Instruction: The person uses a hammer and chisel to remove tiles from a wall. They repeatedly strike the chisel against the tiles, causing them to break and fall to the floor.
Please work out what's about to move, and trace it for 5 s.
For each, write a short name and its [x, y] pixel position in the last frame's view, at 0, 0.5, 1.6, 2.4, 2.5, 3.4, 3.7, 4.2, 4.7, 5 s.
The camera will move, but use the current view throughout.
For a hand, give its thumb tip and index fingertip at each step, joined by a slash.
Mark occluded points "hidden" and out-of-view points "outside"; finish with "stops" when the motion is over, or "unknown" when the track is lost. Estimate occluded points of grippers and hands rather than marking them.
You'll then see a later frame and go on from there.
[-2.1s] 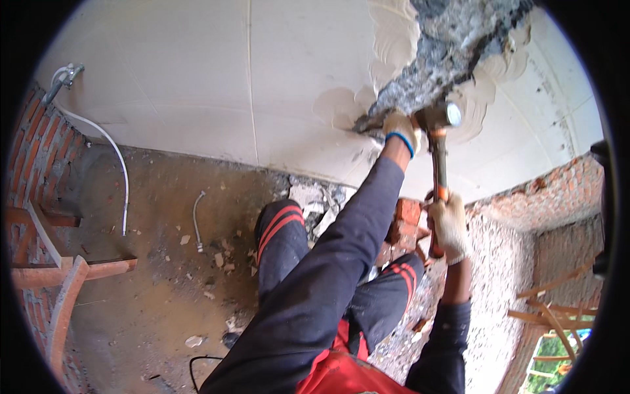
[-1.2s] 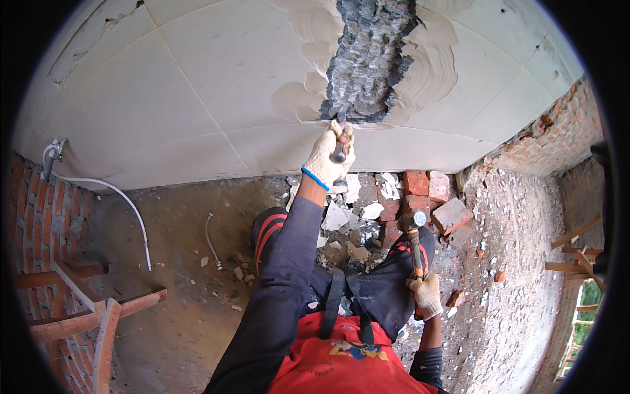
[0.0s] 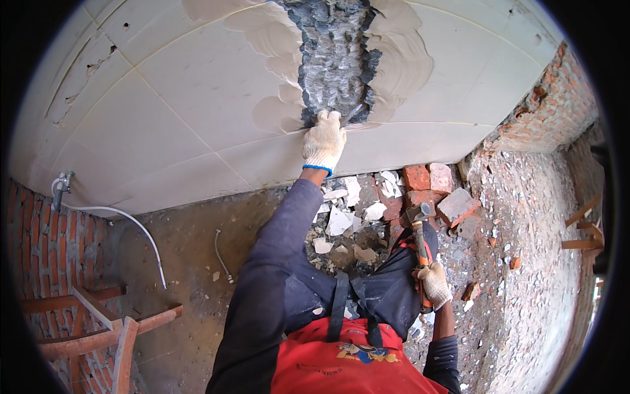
sledge hammer with orange and black handle: [421, 246] [423, 250] [425, 287] [399, 376] [400, 376] [288, 214] [298, 171] [302, 179] [307, 144] [305, 165]
steel chisel: [337, 126] [342, 123] [314, 326] [127, 257] [93, 203] hidden hidden hidden hidden hidden
left hand: [343, 131]/[335, 120] [336, 127]/[331, 119] [314, 339]/[305, 338] [127, 284]/[132, 298] [91, 229]/[98, 249] unknown
right hand: [421, 274]/[417, 277] [423, 277]/[419, 279] [426, 319]/[423, 320] [391, 377]/[383, 382] [390, 376]/[382, 381] [293, 208]/[287, 206] [297, 161]/[296, 163] [299, 163]/[296, 165] [300, 138]/[300, 136] [297, 151]/[298, 153]

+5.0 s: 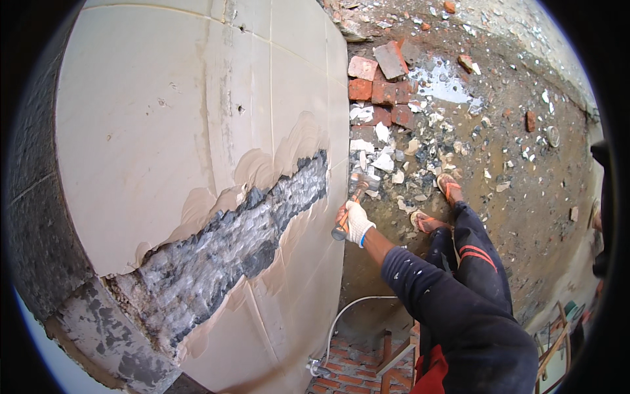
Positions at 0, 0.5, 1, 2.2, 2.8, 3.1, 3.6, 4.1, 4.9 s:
sledge hammer with orange and black handle: [353, 202] [353, 203] [341, 207] [358, 201] [351, 205] [365, 196] [352, 200] [349, 205] [360, 199]
right hand: [343, 206]/[344, 205] [344, 205]/[345, 207] [339, 208]/[342, 209] [350, 206]/[352, 206] [346, 210]/[347, 210] [355, 200]/[355, 200] [345, 207]/[346, 209] [345, 212]/[346, 213] [353, 206]/[354, 207]

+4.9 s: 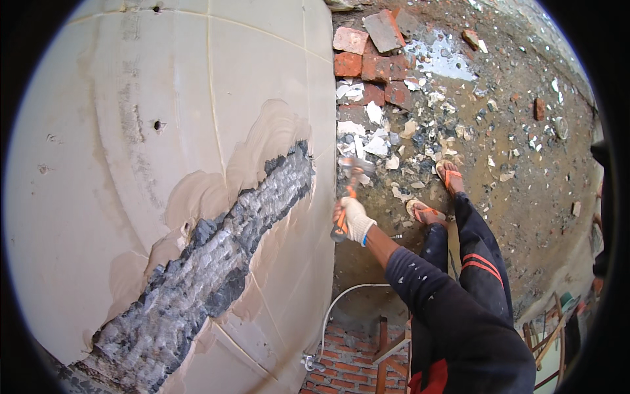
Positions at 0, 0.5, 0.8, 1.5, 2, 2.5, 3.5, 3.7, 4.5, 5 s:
sledge hammer with orange and black handle: [349, 194] [340, 204] [386, 220] [523, 231] [509, 257] [511, 266] [514, 251] [513, 250] [516, 241] [499, 219]
steel chisel: hidden hidden hidden outside hidden hidden [328, 166] [329, 165] [373, 187] [331, 169]
left hand: outside outside outside [294, 371]/[293, 366] [459, 304]/[457, 308] [410, 245]/[401, 243] [334, 169]/[325, 170] [336, 164]/[327, 165] [371, 185]/[379, 183] [323, 170]/[331, 163]
right hand: [341, 202]/[342, 204] [337, 214]/[340, 216] [386, 230]/[388, 232] [521, 247]/[523, 244] [516, 270]/[519, 258] [520, 282]/[526, 273] [530, 274]/[533, 267] [530, 274]/[532, 267] [530, 267]/[530, 262] [515, 245]/[516, 241]

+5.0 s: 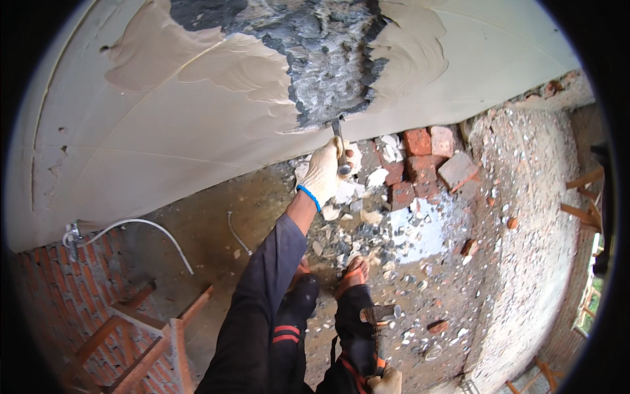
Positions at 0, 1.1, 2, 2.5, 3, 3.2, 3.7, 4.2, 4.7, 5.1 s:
sledge hammer with orange and black handle: [380, 347] [443, 266] [429, 290] [404, 190] [398, 193] [435, 226] [428, 215] [403, 197] [404, 197] [444, 271]
steel chisel: [340, 147] [361, 141] [364, 133] [398, 113] [404, 112] [406, 111] [403, 109] [386, 116] stops
left hand: [337, 138]/[347, 144] [359, 129]/[363, 137] [358, 118]/[359, 125] [395, 100]/[395, 103] [387, 96]/[390, 99] [396, 95]/[404, 97] [391, 94]/[397, 96] [381, 102]/[378, 104] [374, 90]/[384, 100] [380, 104]/[378, 102]
right hand: [375, 378]/[375, 376] [404, 268]/[411, 269] [396, 271]/[396, 271] [393, 219]/[394, 211] [389, 216]/[389, 212] [399, 229]/[404, 224] [396, 230]/[400, 225] [390, 223]/[390, 219] [388, 216]/[387, 216] [401, 231]/[410, 227]

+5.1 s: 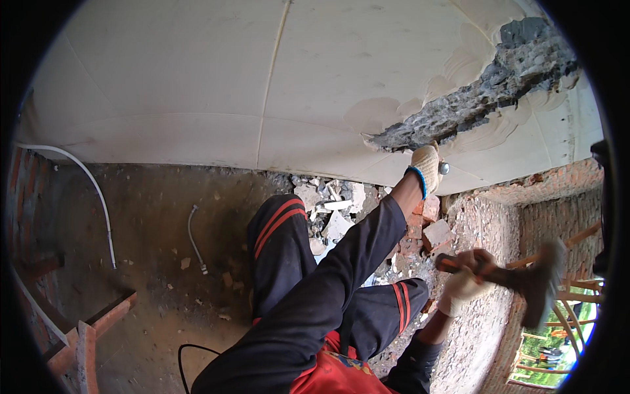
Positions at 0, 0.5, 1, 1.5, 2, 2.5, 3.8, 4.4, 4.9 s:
sledge hammer with orange and black handle: [504, 277] [427, 280] [414, 302] [496, 302] [478, 230] [468, 218] [398, 318] [437, 307] [459, 237]
steel chisel: [438, 161] [406, 178] [437, 166] [449, 160] [453, 157] hidden [436, 172] [436, 172] [441, 169]
left hand: [435, 151]/[436, 149] [417, 173]/[416, 184] [442, 161]/[443, 166] [445, 145]/[445, 149] [452, 139]/[455, 144] [456, 135]/[460, 139] [443, 166]/[445, 176] [436, 156]/[439, 162] [441, 156]/[445, 156]
right hand: [463, 251]/[471, 248] [408, 301]/[410, 297] [397, 323]/[397, 319] [462, 309]/[472, 301] [457, 256]/[460, 249] [456, 244]/[455, 236] [379, 331]/[385, 330] [410, 312]/[417, 313] [438, 255]/[440, 254]

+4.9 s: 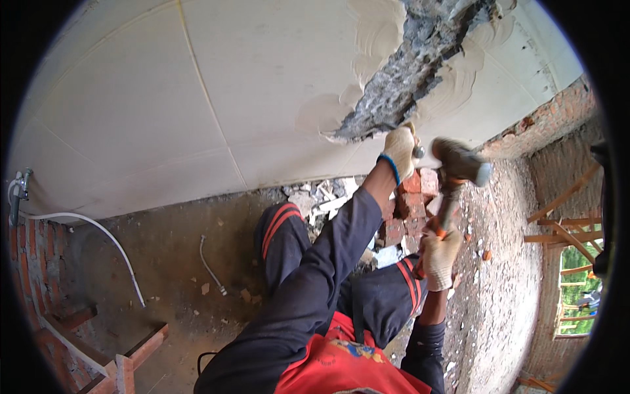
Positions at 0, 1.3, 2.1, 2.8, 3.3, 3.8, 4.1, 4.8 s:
sledge hammer with orange and black handle: [447, 207] [432, 225] [402, 292] [445, 278] [443, 208] [432, 194] [517, 220] [540, 246]
steel chisel: [413, 143] [405, 145] [383, 169] [397, 152] [408, 142] [413, 141] [415, 140] [408, 142]
left hand: [410, 130]/[413, 129] [402, 132]/[404, 136] [386, 160]/[392, 168] [396, 136]/[397, 141] [407, 130]/[406, 133] [415, 123]/[420, 128] [414, 132]/[415, 133] [404, 128]/[409, 133]
right hand: [429, 231]/[430, 229] [417, 250]/[420, 250] [389, 310]/[393, 309] [421, 288]/[425, 287] [423, 235]/[425, 233] [427, 218]/[427, 217] [483, 229]/[489, 224] [495, 233]/[494, 232]

